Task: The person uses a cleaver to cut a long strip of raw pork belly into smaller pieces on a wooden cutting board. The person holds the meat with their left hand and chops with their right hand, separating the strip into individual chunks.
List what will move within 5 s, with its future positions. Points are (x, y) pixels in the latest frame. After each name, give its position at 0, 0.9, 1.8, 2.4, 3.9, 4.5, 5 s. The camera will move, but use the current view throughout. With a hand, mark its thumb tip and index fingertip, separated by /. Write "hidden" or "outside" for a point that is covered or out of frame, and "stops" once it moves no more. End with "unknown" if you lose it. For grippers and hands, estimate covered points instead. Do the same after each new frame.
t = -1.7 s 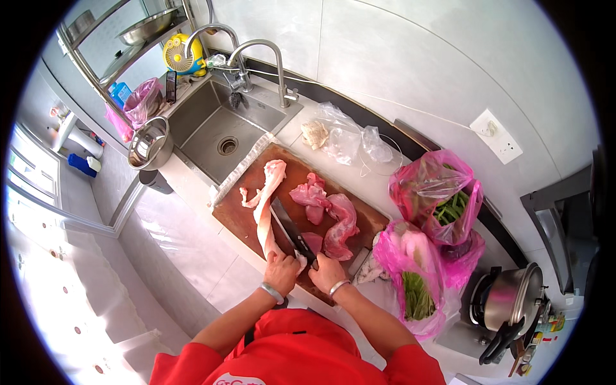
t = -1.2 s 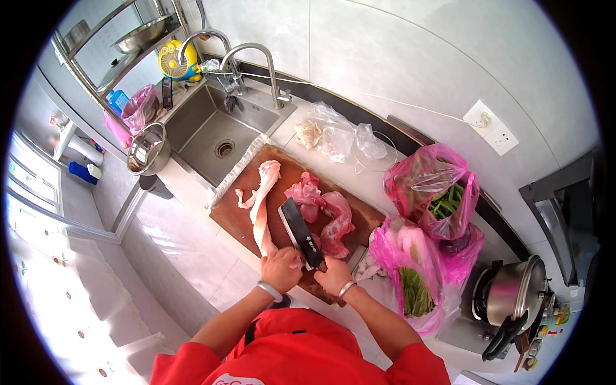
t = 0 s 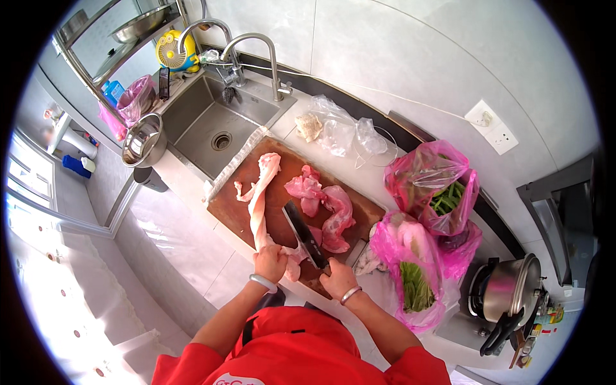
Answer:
black cleaver with wooden handle: (305, 236) (302, 246) (300, 243) (320, 265) (311, 270) (307, 273) (340, 260)
left hand: (284, 258)/(285, 253) (291, 256)/(289, 256) (285, 259)/(284, 256) (273, 252)/(272, 251) (275, 251)/(274, 252) (263, 242)/(264, 243) (280, 263)/(277, 255)
right hand: (323, 274)/(328, 268) (320, 283)/(327, 278) (318, 280)/(322, 277) (338, 302)/(337, 300) (323, 306)/(327, 306) (325, 310)/(322, 308) (352, 302)/(350, 299)

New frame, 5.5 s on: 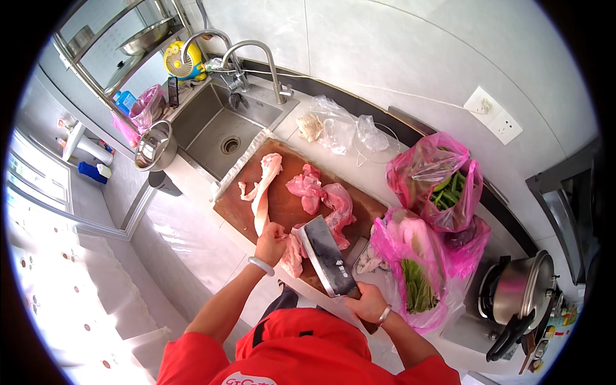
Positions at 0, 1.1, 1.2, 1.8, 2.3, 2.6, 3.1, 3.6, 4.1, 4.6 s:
black cleaver with wooden handle: (327, 258) (319, 256) (320, 254) (325, 265) (299, 265) (291, 269) (290, 272) (292, 273) (291, 270) (283, 276)
long strip of raw pork belly: (262, 221) (260, 224) (261, 219) (285, 214) (275, 205) (275, 210) (267, 208) (269, 211) (247, 220) (232, 213)
left hand: (285, 240)/(281, 232) (287, 260)/(293, 247) (289, 254)/(292, 241) (297, 203)/(308, 216) (278, 225)/(289, 220) (273, 238)/(282, 232) (275, 246)/(278, 232) (271, 259)/(283, 247) (265, 229)/(282, 215) (274, 244)/(283, 233)
right hand: (344, 299)/(347, 298) (341, 292)/(349, 289) (341, 293)/(348, 289) (310, 312)/(312, 307) (289, 306)/(294, 305) (274, 309)/(281, 311) (272, 311)/(278, 314) (278, 312)/(285, 315) (277, 308)/(283, 312) (267, 314)/(273, 318)

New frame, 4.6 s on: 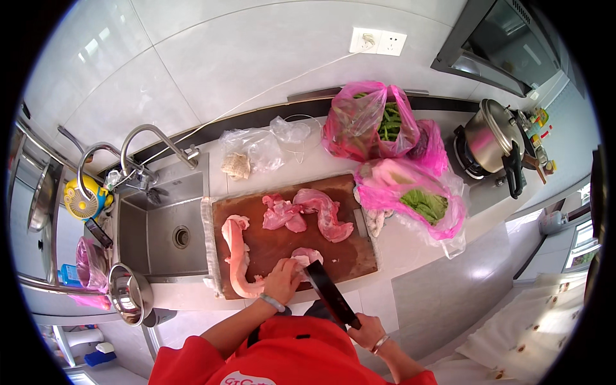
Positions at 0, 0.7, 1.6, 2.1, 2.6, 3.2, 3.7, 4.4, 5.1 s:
black cleaver with wooden handle: (329, 293) (333, 296) (320, 303) (318, 299) (315, 301) (318, 271) (318, 251) (321, 253) (323, 243)
long strip of raw pork belly: (245, 288) (242, 286) (239, 281) stops
left hand: (299, 278)/(297, 264) (300, 266)/(300, 264) (303, 266)/(300, 263) (300, 266)/(300, 263) (299, 266)/(298, 265) (300, 268)/(298, 268) (302, 272)/(300, 269) (303, 271)/(300, 268) (297, 272)/(294, 270)
right hand: (350, 328)/(356, 325) (347, 333)/(349, 330) (320, 342)/(324, 339) (314, 338)/(320, 336) (320, 339)/(325, 335) (319, 312)/(324, 310) (315, 291)/(319, 285) (310, 293)/(314, 285) (306, 278)/(312, 274)

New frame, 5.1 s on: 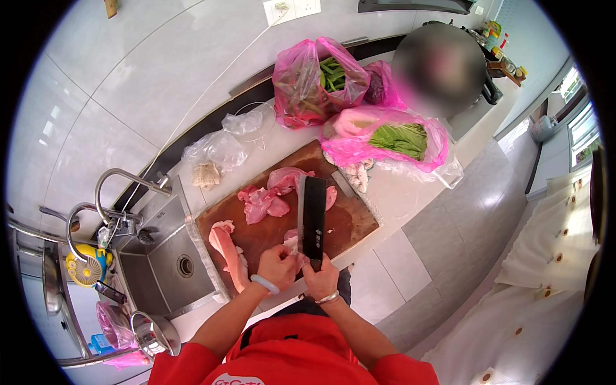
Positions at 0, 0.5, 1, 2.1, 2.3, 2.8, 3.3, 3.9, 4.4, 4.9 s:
black cleaver with wooden handle: (312, 218) (317, 231) (315, 230) (299, 228) (296, 220) (306, 221) (308, 227) (303, 234) (295, 228) (313, 231)
right hand: (307, 260)/(312, 254) (313, 273)/(317, 266) (317, 273)/(320, 265) (303, 268)/(309, 263) (298, 260)/(305, 253) (309, 265)/(314, 257) (315, 268)/(318, 263) (309, 276)/(312, 271) (304, 267)/(309, 262) (316, 274)/(317, 266)

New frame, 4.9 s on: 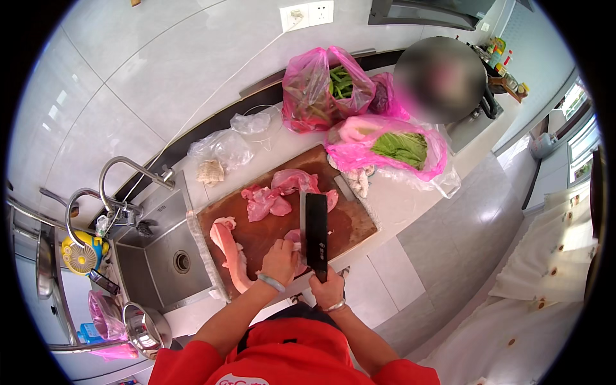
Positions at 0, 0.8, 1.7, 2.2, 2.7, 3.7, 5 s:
black cleaver with wooden handle: (314, 232) (297, 222) (290, 237) (311, 245) (308, 258) (340, 266) (334, 264)
left hand: (296, 254)/(291, 246) (293, 257)/(289, 253) (283, 257)/(283, 256) (286, 261)/(285, 259) (286, 260)/(286, 258) (297, 256)/(291, 253) (295, 264)/(292, 260)
right hand: (314, 274)/(315, 267) (299, 262)/(305, 255) (314, 273)/(316, 264) (338, 282)/(341, 279) (342, 288)/(345, 284) (374, 300)/(380, 297) (367, 295)/(373, 291)

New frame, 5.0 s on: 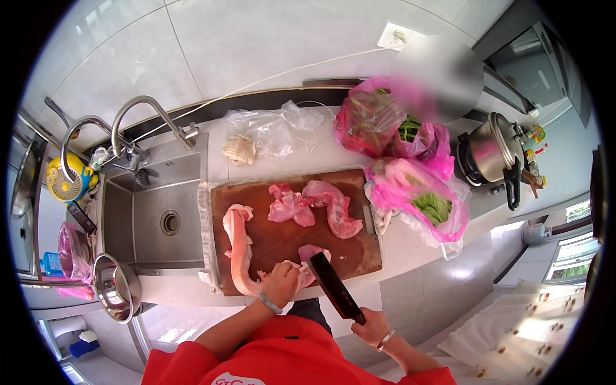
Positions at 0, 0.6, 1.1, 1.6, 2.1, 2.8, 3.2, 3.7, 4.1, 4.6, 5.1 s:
black cleaver with wooden handle: (334, 286) (327, 283) (330, 282) (322, 278) (320, 284) (322, 257) (318, 258) (312, 243) (325, 253) (326, 255) (307, 249)
long strip of raw pork belly: (247, 287) (249, 287) (248, 288) (245, 285) (245, 286) (241, 280) (238, 277) stops
left hand: (298, 275)/(297, 270) (297, 272)/(296, 268) (298, 281)/(294, 277) (291, 269)/(287, 258) (302, 281)/(296, 271) (298, 277)/(293, 269) (297, 274)/(291, 267) (296, 274)/(291, 271) (293, 267)/(292, 257) (297, 273)/(300, 265) (299, 275)/(304, 270)
right hand: (355, 323)/(361, 320) (353, 319)/(358, 316) (355, 318)/(360, 315) (341, 317)/(345, 313) (330, 325)/(334, 320) (303, 297)/(307, 293) (301, 296)/(306, 293) (298, 282)/(303, 281) (307, 287)/(311, 286) (309, 293)/(312, 291) (301, 287)/(306, 285)

